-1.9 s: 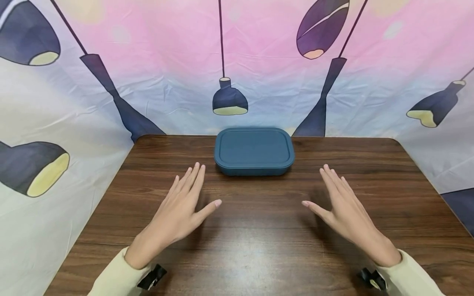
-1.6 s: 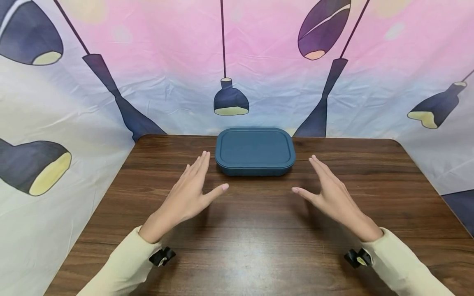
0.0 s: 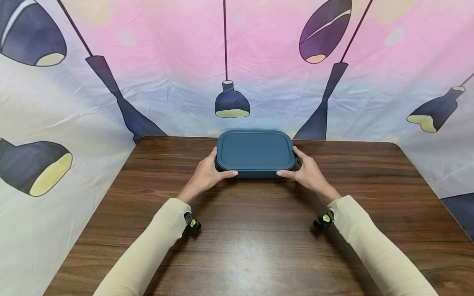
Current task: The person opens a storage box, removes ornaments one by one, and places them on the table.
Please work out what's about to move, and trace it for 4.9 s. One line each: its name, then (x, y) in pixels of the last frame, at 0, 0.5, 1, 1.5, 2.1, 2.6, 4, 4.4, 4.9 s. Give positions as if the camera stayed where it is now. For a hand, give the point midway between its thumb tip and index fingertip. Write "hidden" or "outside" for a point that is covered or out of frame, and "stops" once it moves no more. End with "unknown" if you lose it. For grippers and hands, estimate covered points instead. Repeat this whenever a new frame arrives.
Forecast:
teal storage box lid: (256, 150) (256, 149) (258, 155) (258, 170) (259, 190) (259, 201) (259, 215) stops
left hand: (220, 157) (220, 156) (218, 164) (216, 182) (214, 202) (213, 216) (217, 229) (217, 230) (218, 226)
right hand: (281, 158) (282, 158) (286, 166) (290, 184) (293, 203) (294, 216) (290, 226) (290, 227) (292, 212)

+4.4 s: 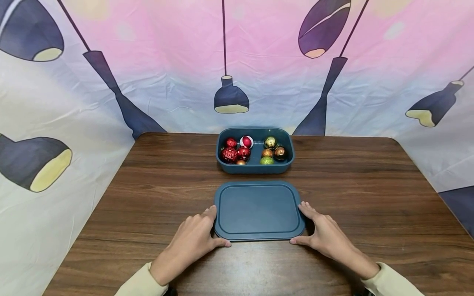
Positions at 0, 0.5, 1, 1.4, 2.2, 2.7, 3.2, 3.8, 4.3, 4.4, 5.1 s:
shiny bronze ball ornament: (280, 153) (280, 153) (280, 153) (280, 153) (280, 153) (279, 152) (279, 152) (281, 150) (286, 142) (289, 141) (307, 144)
left hand: (217, 226) (218, 222) (210, 176) (211, 157) (213, 149) stops
right hand: (290, 221) (292, 207) (290, 170) (284, 156) (277, 152) (276, 152) (274, 151) (275, 150) (282, 141) (284, 140) (304, 144)

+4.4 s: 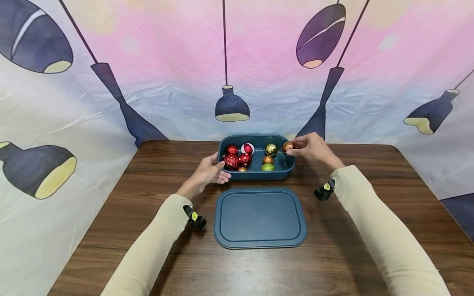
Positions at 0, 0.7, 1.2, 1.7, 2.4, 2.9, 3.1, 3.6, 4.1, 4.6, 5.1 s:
shiny bronze ball ornament: (288, 147) (306, 151) (307, 160) stops
right hand: (284, 147) (304, 151) (306, 160) (307, 160) (302, 150) (287, 151) (282, 152) (271, 158) (266, 165) (264, 166) (263, 166)

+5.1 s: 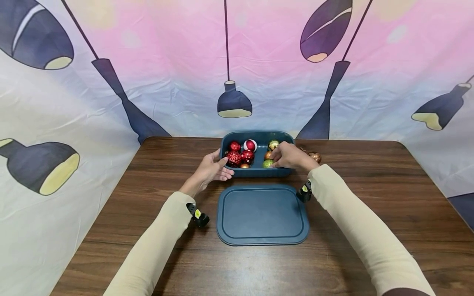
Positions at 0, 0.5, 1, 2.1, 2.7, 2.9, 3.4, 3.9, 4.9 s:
green glitter ball ornament: (268, 164) (269, 163) (272, 158) (305, 146) (324, 152) (329, 155) (330, 164) stops
right hand: (266, 163) (265, 162) (269, 155) (303, 143) (322, 149) (325, 153) (327, 162) (325, 165) (318, 149)

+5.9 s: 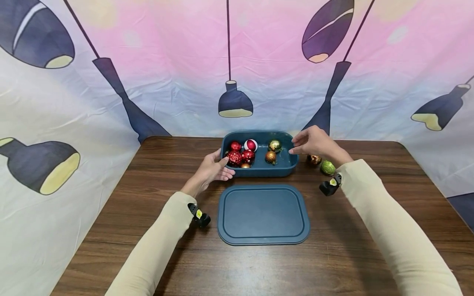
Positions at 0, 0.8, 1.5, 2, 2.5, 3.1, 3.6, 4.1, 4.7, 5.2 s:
matte orange ball ornament: (271, 156) (271, 156) (270, 157) (268, 158) (269, 158) (274, 152) (281, 147) (291, 146) (304, 146) (316, 146)
right hand: (286, 147) (269, 153) (266, 154) (262, 157) (262, 156) (268, 151) (276, 147) (286, 146) (301, 145) (312, 146)

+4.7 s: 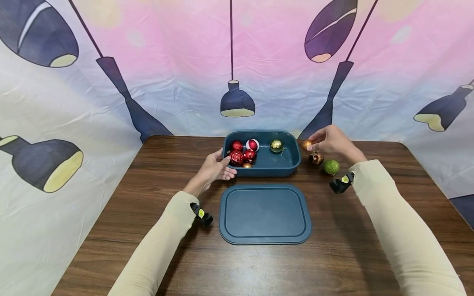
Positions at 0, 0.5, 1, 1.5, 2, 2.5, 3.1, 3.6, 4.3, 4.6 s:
matte orange ball ornament: (306, 146) (318, 146) (330, 149) (340, 154) (344, 159) (346, 164) stops
right hand: (303, 145) (314, 146) (327, 149) (337, 153) (342, 159) (343, 162) (341, 166) (343, 165) (340, 154) (330, 149)

